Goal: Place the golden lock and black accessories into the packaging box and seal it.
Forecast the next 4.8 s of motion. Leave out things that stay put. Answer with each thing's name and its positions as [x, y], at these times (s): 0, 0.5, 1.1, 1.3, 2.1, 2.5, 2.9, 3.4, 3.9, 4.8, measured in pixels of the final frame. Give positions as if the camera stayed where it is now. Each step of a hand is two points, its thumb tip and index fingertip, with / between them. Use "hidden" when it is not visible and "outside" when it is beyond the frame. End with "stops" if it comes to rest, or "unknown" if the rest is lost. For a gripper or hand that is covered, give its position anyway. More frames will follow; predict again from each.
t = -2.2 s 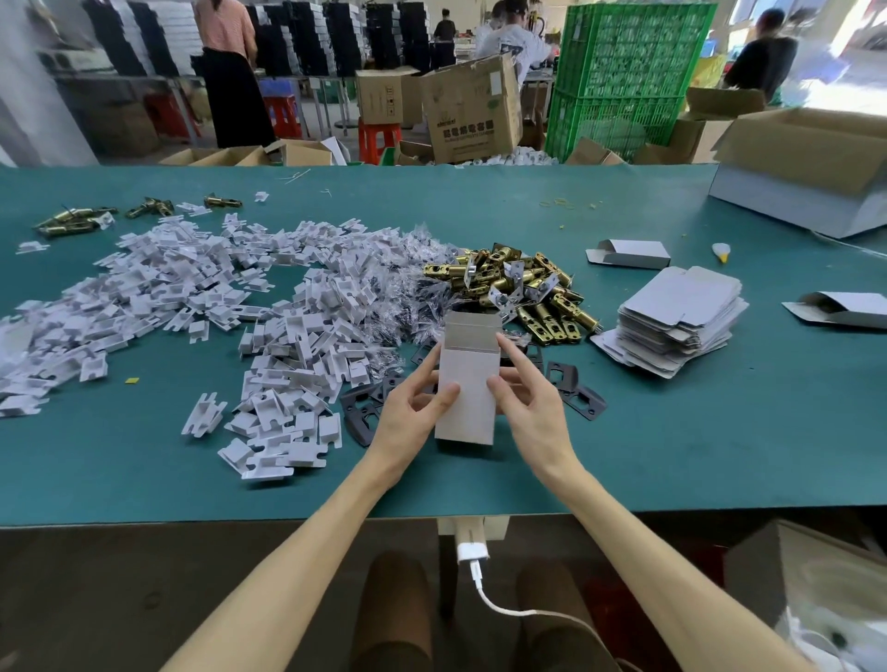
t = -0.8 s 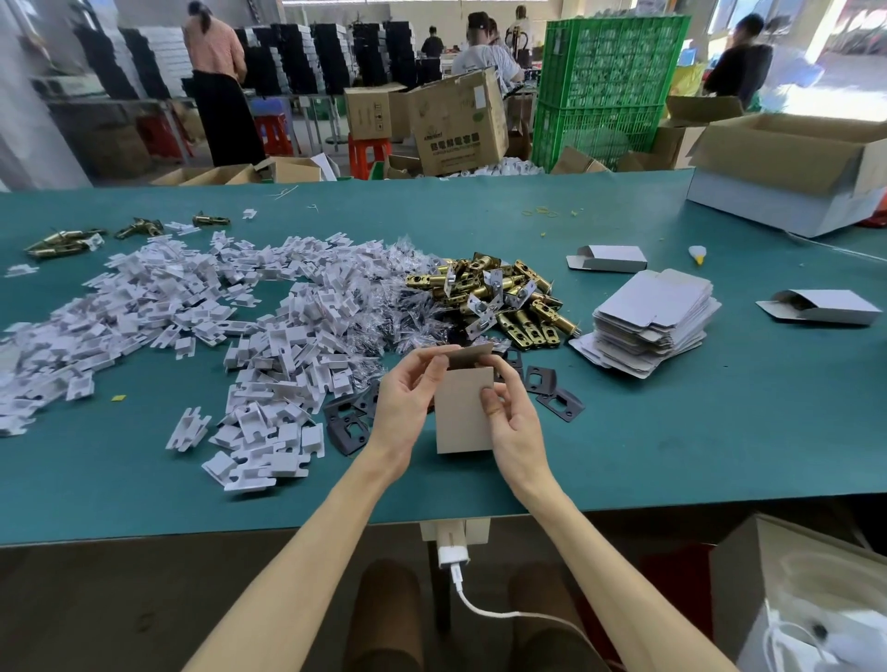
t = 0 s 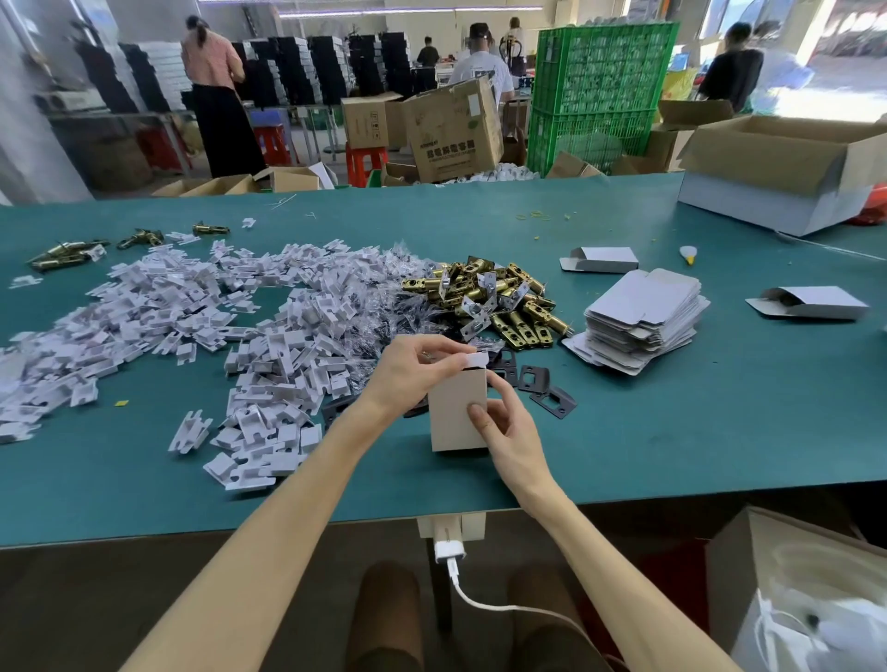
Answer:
small white cardboard box: [457, 407] [458, 403] [457, 404] [457, 406] [458, 408] [458, 406] [457, 406] [464, 412] [481, 417] [540, 435]
left hand: [464, 355]/[471, 350] [460, 355]/[466, 352] [461, 358]/[465, 351] [458, 365]/[465, 351] [448, 380]/[471, 354] [449, 381]/[470, 356] [446, 391]/[436, 352] [434, 398]/[441, 370] [444, 408]/[450, 379] [439, 420]/[453, 401]
right hand: [469, 401]/[479, 371] [472, 401]/[479, 366] [471, 404]/[481, 366] [473, 405]/[482, 368] [474, 406]/[483, 373] [473, 406]/[479, 377] [476, 401]/[477, 389] [434, 428]/[497, 367] [458, 433]/[476, 377] [461, 425]/[467, 380]

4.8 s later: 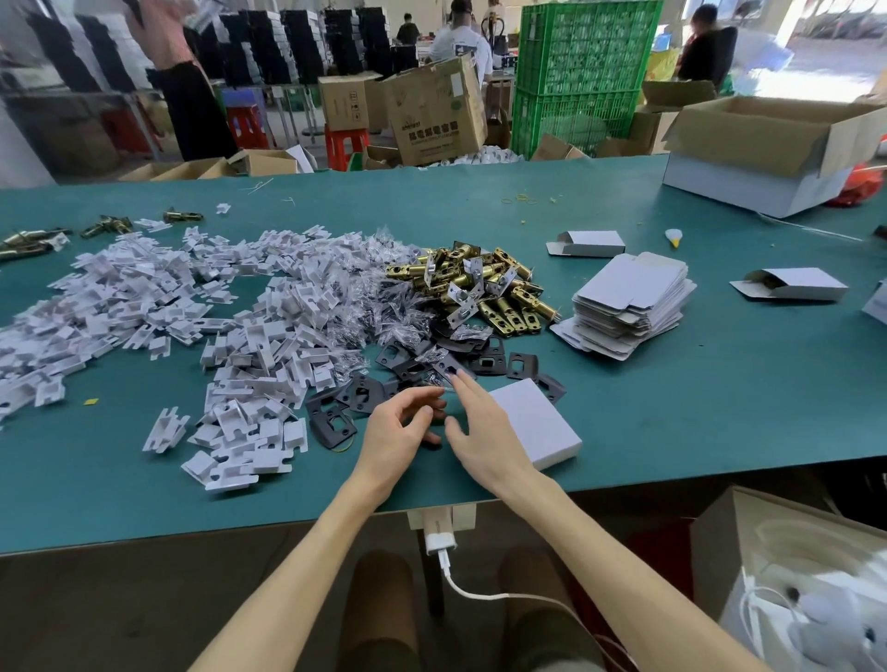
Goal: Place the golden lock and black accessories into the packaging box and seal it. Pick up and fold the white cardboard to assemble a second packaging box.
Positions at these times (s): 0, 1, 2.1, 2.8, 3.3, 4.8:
small white cardboard box: [531, 424] [717, 391] stops
small white cardboard box: [633, 281] [633, 281] [496, 345] [435, 397] [429, 401] [420, 400]
left hand: [427, 410]/[441, 390] [429, 413]/[447, 402] [432, 401]/[413, 370] [438, 408]/[427, 392] [453, 415]/[440, 392] [450, 430]/[444, 391]
right hand: [450, 415]/[455, 368] [631, 371]/[614, 362] [554, 329]/[543, 325] [483, 412]/[493, 377] [481, 409]/[492, 376] [462, 412]/[473, 396]

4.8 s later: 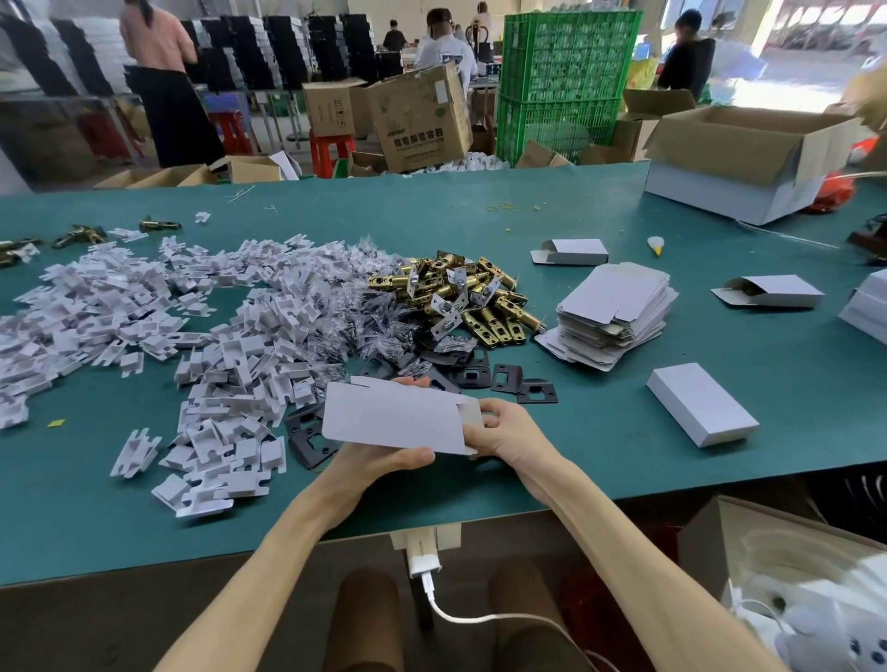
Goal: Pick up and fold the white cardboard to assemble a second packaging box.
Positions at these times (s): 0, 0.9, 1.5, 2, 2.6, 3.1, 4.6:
small white cardboard box: [402, 417] [425, 416] [449, 407] [441, 428] [451, 435] [450, 426] [446, 453]
left hand: [433, 448]/[427, 408] [418, 404]/[417, 430] [436, 399]/[433, 404] [422, 395]/[422, 408] [434, 411]/[417, 393] [431, 395]/[418, 373] [415, 386]/[420, 427]
right hand: [446, 428]/[457, 410] [454, 408]/[446, 423] [468, 396]/[459, 392] [462, 418]/[456, 412] [474, 403]/[481, 439] [470, 399]/[470, 374] [458, 417]/[456, 398]

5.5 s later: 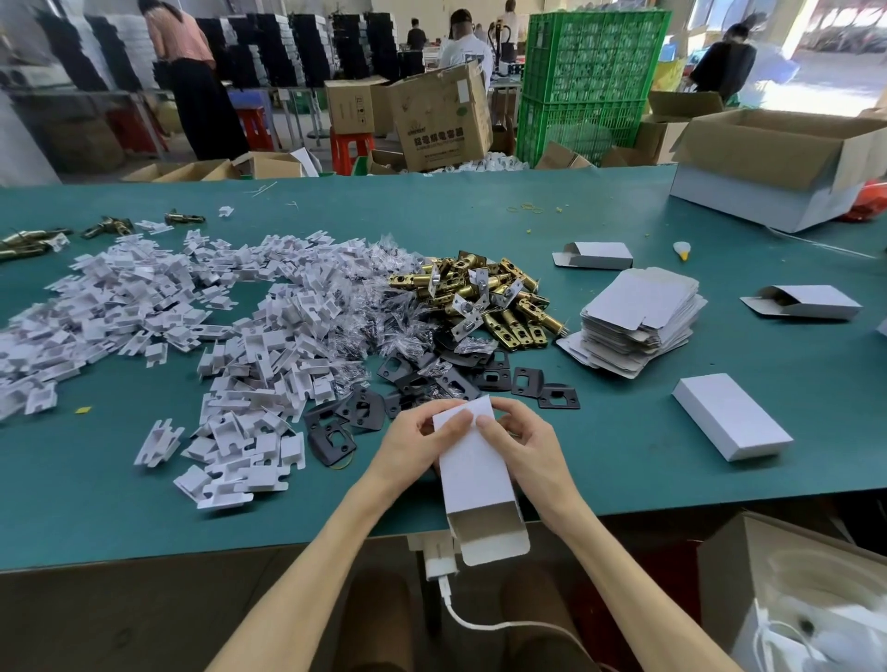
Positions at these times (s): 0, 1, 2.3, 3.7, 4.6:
small white cardboard box: [477, 470] [479, 390] [501, 397] [501, 396] [484, 402]
left hand: [466, 410]/[469, 403] [434, 411]/[428, 386] [442, 418]/[446, 378] [438, 399]/[444, 371] [447, 405]/[437, 378]
right hand: [479, 416]/[481, 402] [523, 394]/[522, 386] [527, 390]/[518, 384] [511, 402]/[522, 380] [482, 423]/[502, 388]

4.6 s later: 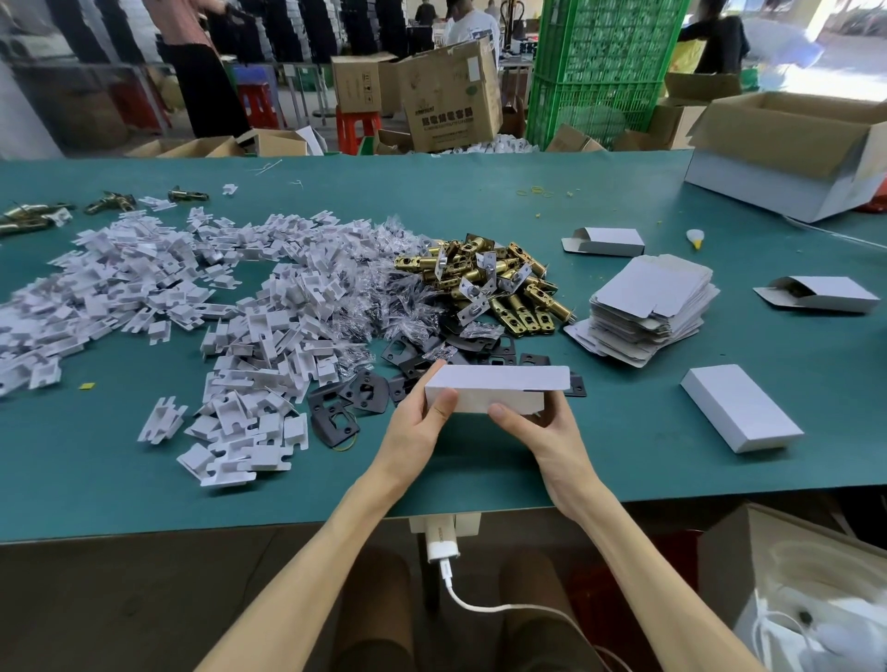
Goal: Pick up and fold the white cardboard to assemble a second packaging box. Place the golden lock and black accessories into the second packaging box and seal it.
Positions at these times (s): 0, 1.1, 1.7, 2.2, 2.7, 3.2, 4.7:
small white cardboard box: [492, 388] [498, 380] [435, 375] [455, 383] stops
golden lock latch: hidden hidden hidden hidden hidden [517, 312] [451, 319]
left hand: [455, 390]/[444, 362] [449, 388]/[463, 385] [432, 386]/[423, 372] [448, 406]/[441, 382] stops
right hand: [490, 409]/[511, 374] [475, 411]/[481, 399] [473, 417]/[485, 401] [504, 336]/[511, 323] [511, 329]/[522, 316] [503, 341]/[523, 336] [433, 282]/[458, 290]

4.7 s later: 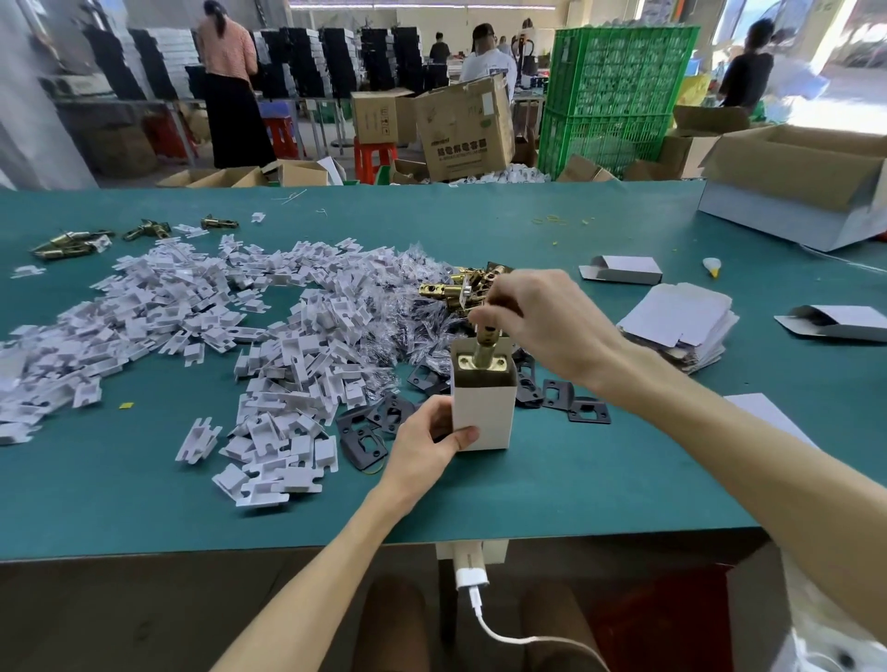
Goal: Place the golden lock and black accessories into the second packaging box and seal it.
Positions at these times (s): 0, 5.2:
left hand: [477, 426]/[469, 404] [457, 423]/[452, 408]
right hand: [469, 312]/[492, 320] [364, 373]/[373, 352]

